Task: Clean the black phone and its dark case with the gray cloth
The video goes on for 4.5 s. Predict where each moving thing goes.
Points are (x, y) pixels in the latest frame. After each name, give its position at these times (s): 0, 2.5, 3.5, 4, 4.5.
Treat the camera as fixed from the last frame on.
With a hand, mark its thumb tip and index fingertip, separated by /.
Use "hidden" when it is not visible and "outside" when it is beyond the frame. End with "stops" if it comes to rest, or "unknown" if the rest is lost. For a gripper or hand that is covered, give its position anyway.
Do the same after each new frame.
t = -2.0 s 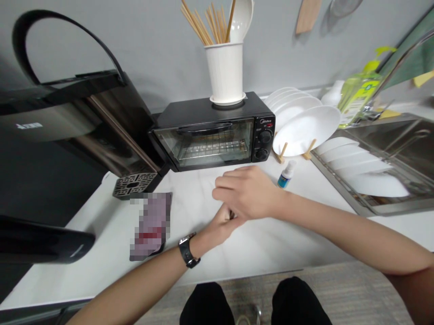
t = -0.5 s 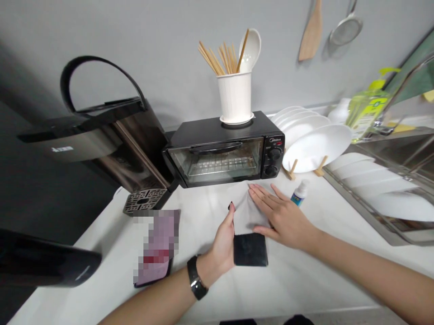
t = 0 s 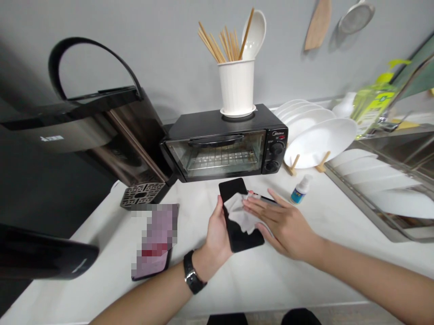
black phone: (241, 215) (248, 224) (245, 222) (234, 209) (244, 216)
gray cloth: (241, 212) (243, 241) (250, 212) (238, 228) (234, 247)
left hand: (226, 193)/(248, 190) (235, 201)/(255, 200) (231, 197)/(251, 194) (221, 193)/(242, 189) (230, 198)/(249, 195)
right hand: (257, 226)/(239, 207) (253, 290)/(231, 232) (253, 235)/(246, 204) (255, 264)/(239, 237) (254, 285)/(235, 243)

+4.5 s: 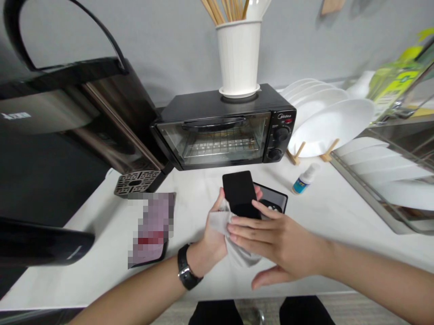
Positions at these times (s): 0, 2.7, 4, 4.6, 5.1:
black phone: (243, 206) (247, 215) (246, 212) (246, 212) (247, 205)
gray cloth: (232, 237) (245, 206) (244, 195) (246, 187) (234, 218)
left hand: (229, 188)/(249, 185) (233, 189)/(253, 192) (228, 188)/(251, 186) (230, 189)/(251, 187) unknown
right hand: (252, 277)/(233, 234) (252, 228)/(238, 210) (250, 240)/(236, 206) (249, 235)/(237, 200) (253, 232)/(237, 228)

